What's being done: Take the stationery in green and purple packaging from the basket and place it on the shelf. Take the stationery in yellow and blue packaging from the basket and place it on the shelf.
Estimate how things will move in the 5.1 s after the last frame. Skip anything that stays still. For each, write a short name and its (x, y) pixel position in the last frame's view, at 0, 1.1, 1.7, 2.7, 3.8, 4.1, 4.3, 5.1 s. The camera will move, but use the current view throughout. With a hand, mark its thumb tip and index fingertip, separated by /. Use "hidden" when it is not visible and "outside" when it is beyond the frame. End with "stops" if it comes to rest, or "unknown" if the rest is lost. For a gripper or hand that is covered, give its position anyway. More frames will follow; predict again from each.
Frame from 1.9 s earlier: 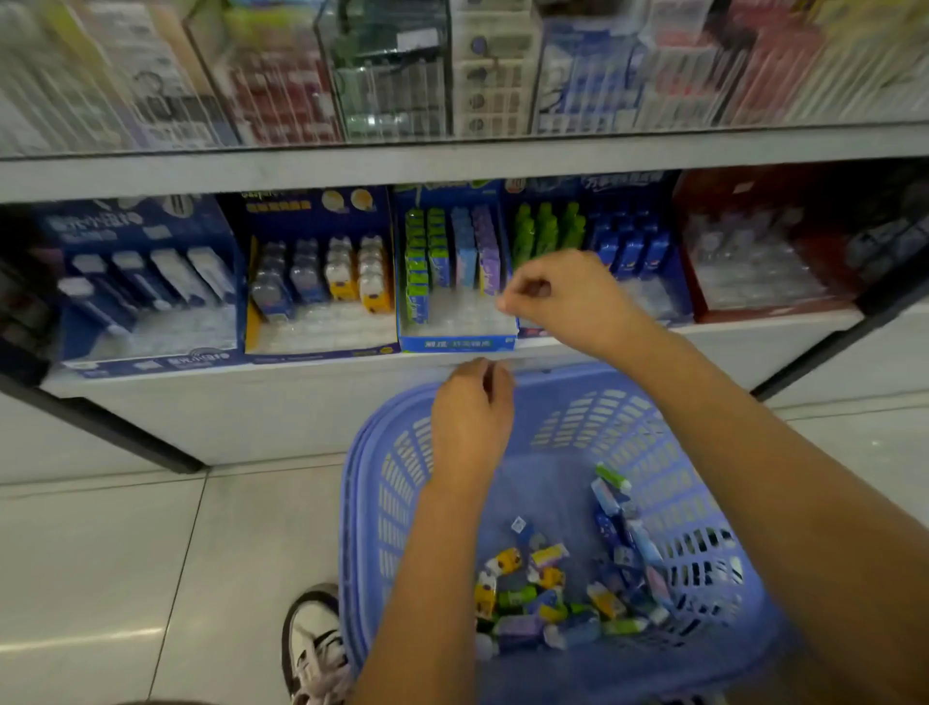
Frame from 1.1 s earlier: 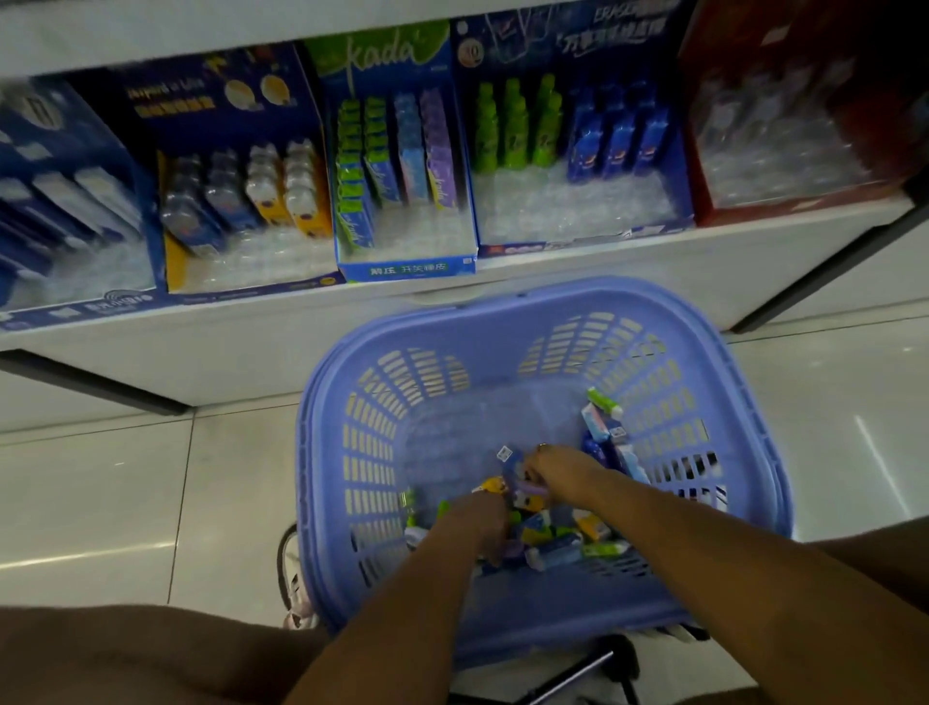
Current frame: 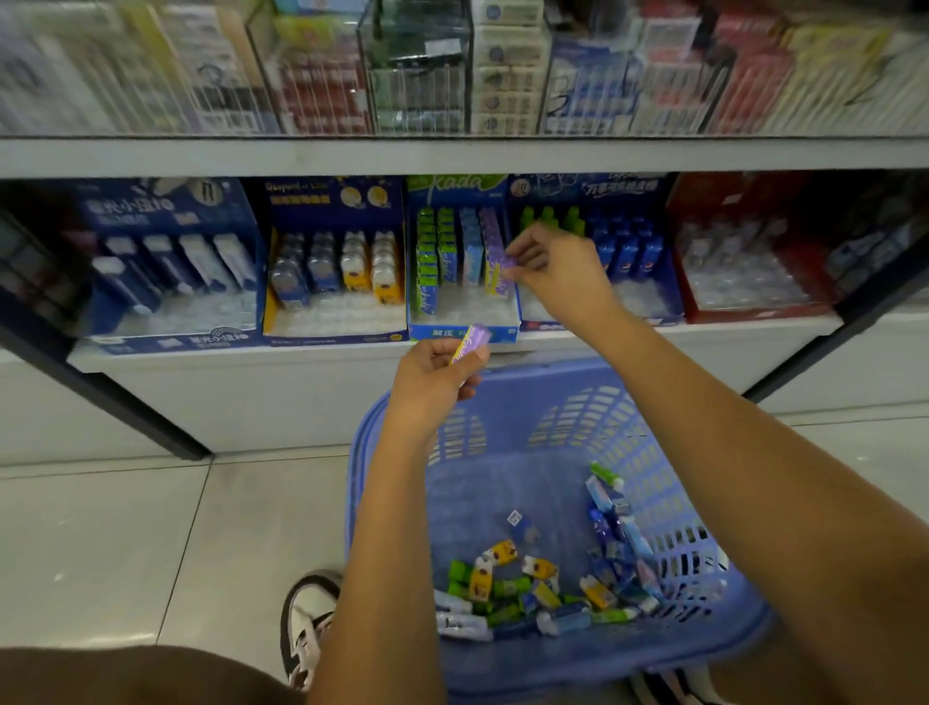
purple and yellow eraser pack: (470, 345) (509, 273) (498, 287) (500, 295) stops
green and blue eraser pack: (605, 477) (605, 477) (605, 477) (606, 458) (581, 375) (522, 274) (466, 265) (448, 270)
purple and yellow eraser pack: hidden hidden hidden hidden (509, 416) (457, 353) (418, 340) (424, 343)
left hand: (484, 347)/(471, 348) (507, 344)/(496, 305) (501, 356)/(487, 314) (481, 576)/(483, 560) (515, 404)/(517, 413) (450, 339)/(472, 352) (405, 329)/(441, 338) (417, 336)/(435, 338)
right hand: (506, 270)/(511, 258) (519, 265)/(518, 254) (495, 283)/(490, 271) (608, 485)/(604, 464) (585, 362)/(562, 362) (528, 262)/(507, 261) (469, 255)/(472, 244) (446, 265)/(449, 256)

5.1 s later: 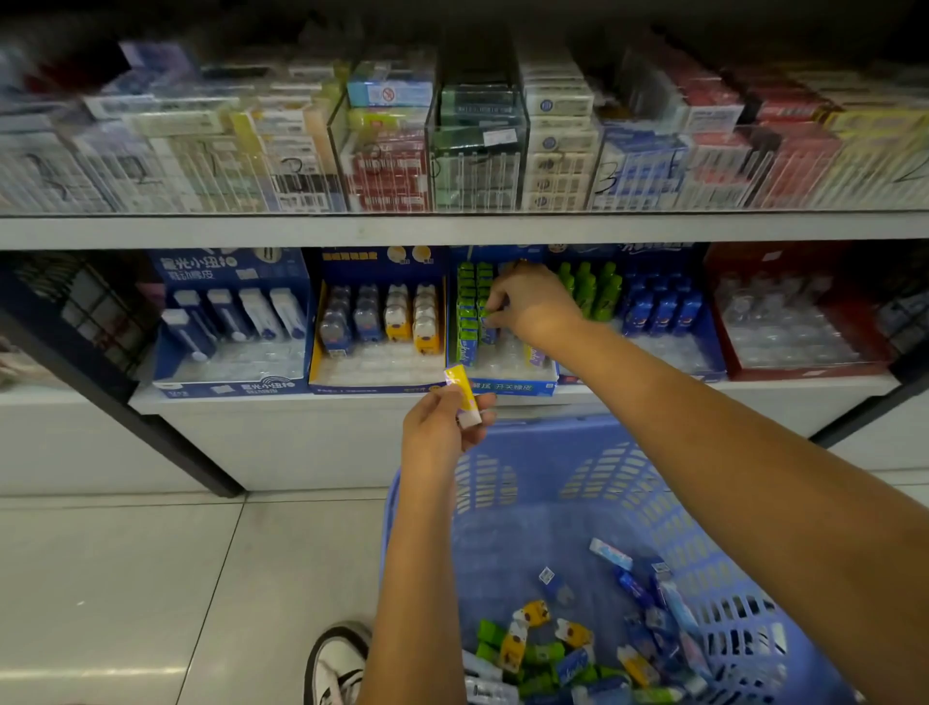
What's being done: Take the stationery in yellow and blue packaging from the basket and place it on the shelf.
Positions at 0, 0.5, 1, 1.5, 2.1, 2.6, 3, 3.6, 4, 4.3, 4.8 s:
purple and yellow eraser pack: (463, 395) (505, 383) (539, 351) (542, 347) (538, 365) stops
light blue eraser pack: (611, 554) (611, 554) (611, 554) (611, 554) (611, 554) (604, 548) (577, 554) (567, 558) (556, 525) (550, 525) (493, 392)
light blue eraser pack: (675, 603) (675, 603) (675, 603) (675, 603) (675, 603) (675, 603) (675, 603) (641, 577) (617, 558) (598, 543) (552, 370)
left hand: (457, 390)/(475, 392) (500, 379)/(519, 386) (522, 374)/(535, 364) (520, 400)/(508, 364) (534, 413)/(538, 427) (547, 636)/(535, 629) (589, 549)/(579, 569) (560, 563)/(554, 563) (573, 540)/(572, 560) (584, 534)/(568, 557) (525, 378)/(528, 403)
right hand: (485, 318)/(488, 309) (512, 419)/(502, 377) (544, 366)/(547, 346) (545, 349)/(546, 332) (555, 397)/(570, 396) (610, 555)/(612, 531) (585, 569)/(583, 554) (668, 603)/(667, 608) (655, 599)/(655, 580) (586, 560)/(579, 542) (562, 363)/(564, 346)

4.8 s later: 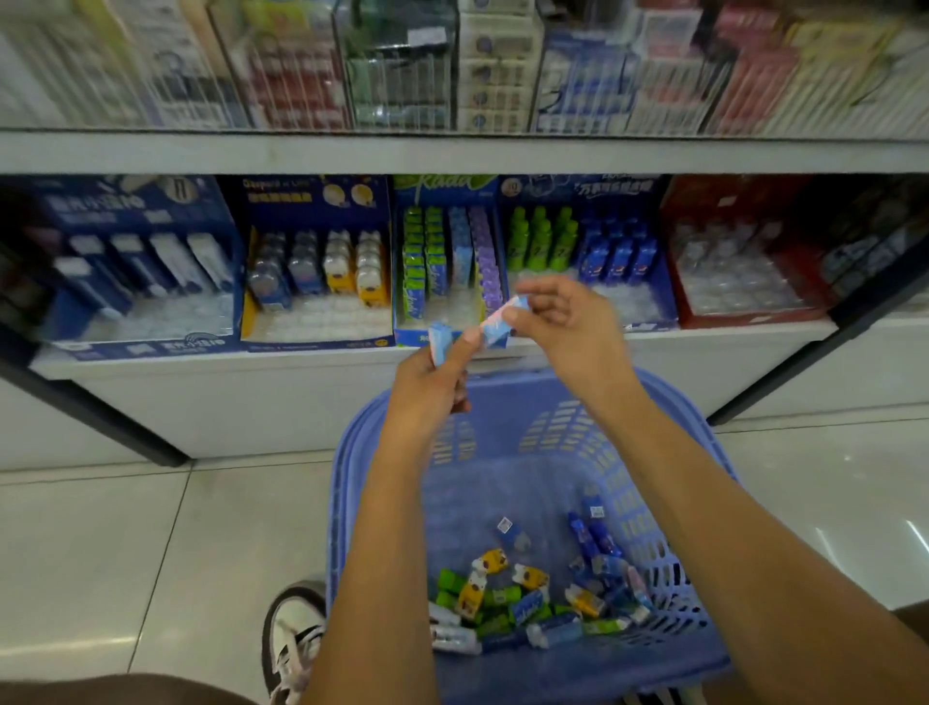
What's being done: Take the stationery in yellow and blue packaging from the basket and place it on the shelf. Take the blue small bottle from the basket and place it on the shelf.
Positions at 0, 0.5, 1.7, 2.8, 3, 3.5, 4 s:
light blue eraser pack: (441, 345) (413, 326) (462, 270) (462, 285) stops
light blue eraser pack: (502, 320) (459, 266) hidden (460, 272) stops
left hand: (472, 328)/(477, 354) (408, 324)/(438, 328) (477, 349)/(454, 312) (537, 584)/(531, 593) (533, 599)/(524, 602) (522, 539)/(521, 546) (526, 502)/(526, 539)
right hand: (510, 310)/(513, 293) (457, 250)/(455, 238) (466, 264)/(462, 253) (608, 554)/(611, 547) (608, 567)/(597, 559) (557, 536)/(564, 543) (586, 568)/(588, 566)

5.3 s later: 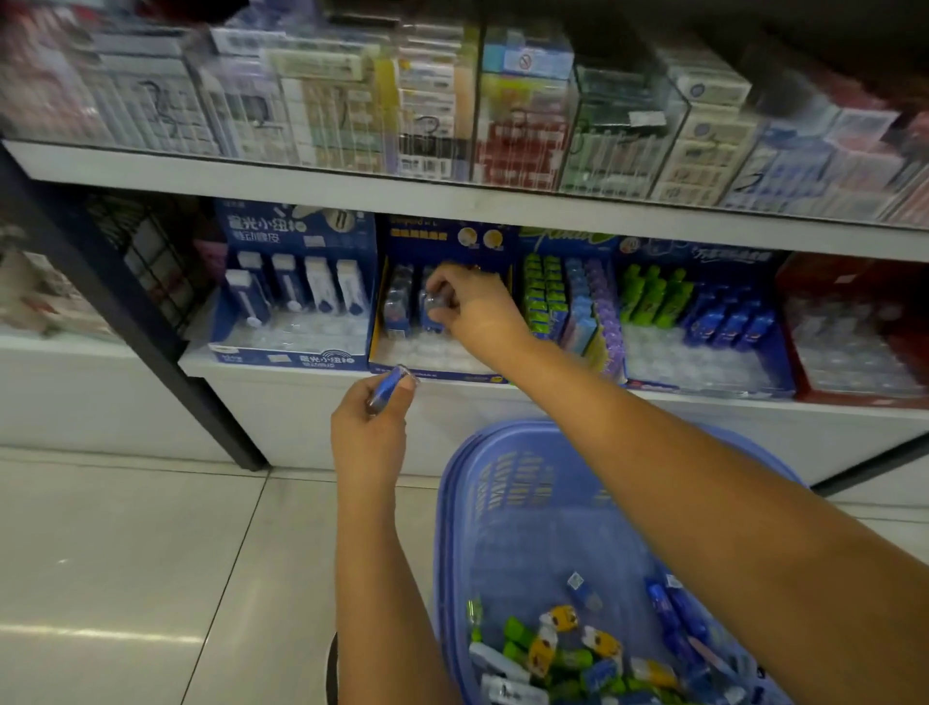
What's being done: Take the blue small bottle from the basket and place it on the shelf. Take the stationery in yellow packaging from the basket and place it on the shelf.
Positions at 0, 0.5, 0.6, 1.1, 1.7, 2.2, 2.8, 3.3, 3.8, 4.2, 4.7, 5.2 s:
small blue bottle with clear cap: (386, 390) (388, 382) (394, 385) (414, 313) (394, 328) stops
yellow and white carton-shaped eraser: (601, 642) (601, 642) (601, 642) (601, 642) (601, 642) (601, 642) (598, 641) (594, 647) (607, 528) (545, 335) (462, 319) (461, 321)
yellow and white carton-shaped eraser: (560, 619) (560, 619) (560, 619) (560, 619) (560, 619) (560, 619) (560, 619) (565, 595) (597, 461) (469, 373) (424, 362) (460, 346)
left hand: (409, 375)/(407, 383) (408, 373)/(402, 372) (412, 376)/(400, 379) (416, 362)/(402, 338) (406, 376)/(405, 357) (508, 402)/(515, 422) (562, 610)/(543, 609) (563, 601)/(561, 617) (600, 459)/(592, 473) (474, 366)/(487, 367) (434, 374)/(435, 366) (462, 358)/(468, 341)
right hand: (435, 313)/(430, 293) (427, 306)/(426, 290) (426, 306)/(422, 287) (420, 304)/(420, 289) (393, 317)/(391, 304) (573, 479)/(572, 467) (596, 631)/(596, 619) (600, 629)/(592, 608) (601, 521)/(595, 504) (550, 321)/(563, 316) (463, 308)/(461, 296) (454, 326)/(449, 321)

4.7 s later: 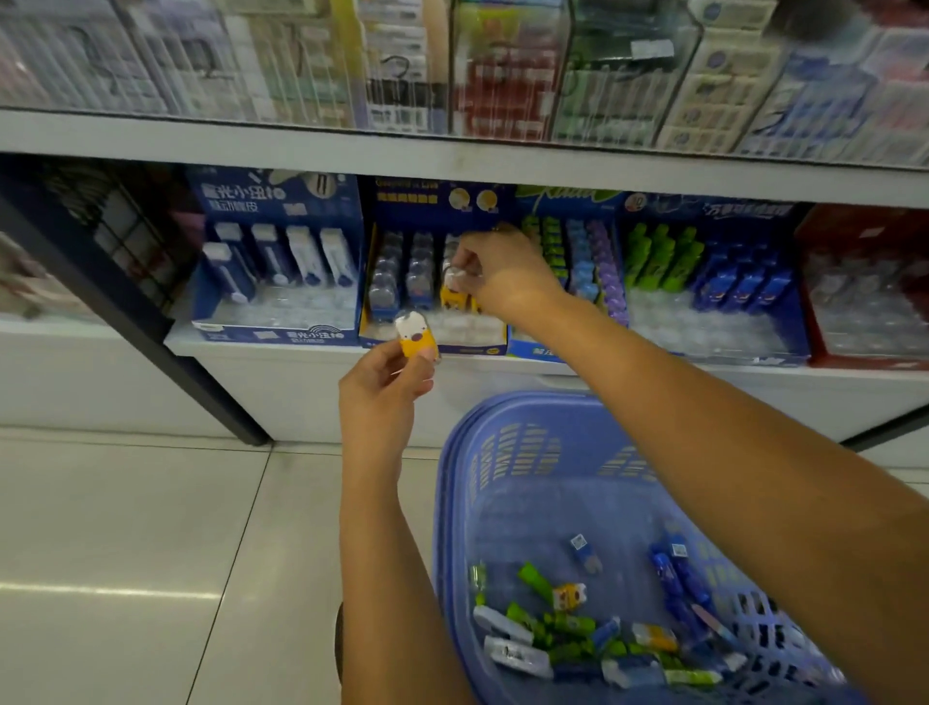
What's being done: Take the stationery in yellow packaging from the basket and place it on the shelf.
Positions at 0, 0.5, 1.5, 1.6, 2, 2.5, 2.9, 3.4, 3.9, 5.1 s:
yellow and white carton-shaped eraser: (415, 336) (451, 319) (485, 307) stops
yellow and white carton-shaped eraser: (653, 637) (653, 637) (653, 637) (653, 637) (653, 637) (647, 634) (628, 585) (625, 404) (457, 289) (451, 306)
yellow and white carton-shaped eraser: (569, 596) (569, 596) (569, 596) (569, 596) (569, 596) (575, 591) (573, 558) (567, 425) (420, 348) (488, 315)
left hand: (425, 348)/(427, 339) (454, 331)/(461, 312) (502, 358)/(480, 329) (498, 352)/(485, 329) (585, 449)/(574, 469) (571, 583)/(560, 572) (571, 561)/(558, 570) (580, 413)/(581, 429) (427, 334)/(433, 360) (478, 348)/(475, 334)
right hand: (456, 277)/(454, 265) (444, 298)/(439, 292) (483, 291)/(478, 278) (487, 291)/(481, 275) (624, 517)/(618, 511) (668, 650)/(649, 620) (628, 586)/(641, 590) (623, 392)/(618, 375) (457, 277)/(461, 261) (485, 309)/(491, 294)

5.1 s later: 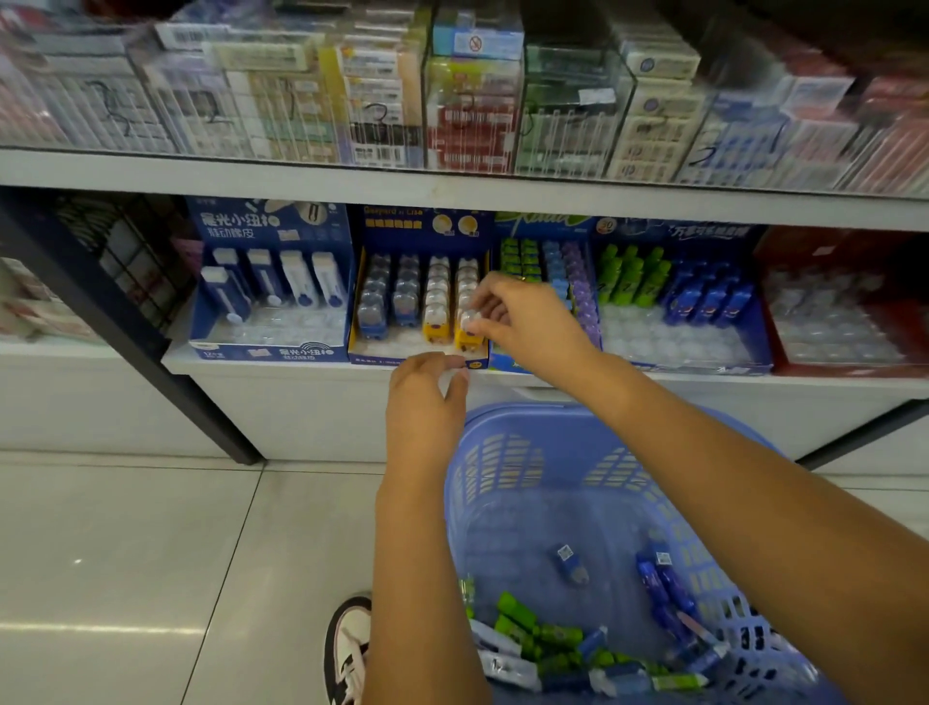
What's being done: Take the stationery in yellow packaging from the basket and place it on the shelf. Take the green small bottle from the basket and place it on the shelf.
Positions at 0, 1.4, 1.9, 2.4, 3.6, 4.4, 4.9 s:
green bottle cap piece: (515, 609) hidden hidden (532, 484) (556, 425) (712, 380) (748, 375)
small green bottle with clear body: hidden hidden hidden hidden (590, 447) (731, 380) (765, 371)
small green bottle: (559, 635) (559, 635) (555, 633) (556, 539) (617, 446) (804, 381) (856, 378)
left hand: (460, 361)/(458, 348) (522, 575)/(517, 576) unknown
right hand: (466, 324)/(471, 310) (572, 621)/(567, 604) (568, 642)/(577, 629) (558, 562)/(568, 561) (597, 435)/(577, 449) (732, 402)/(719, 358) (774, 398)/(759, 343)

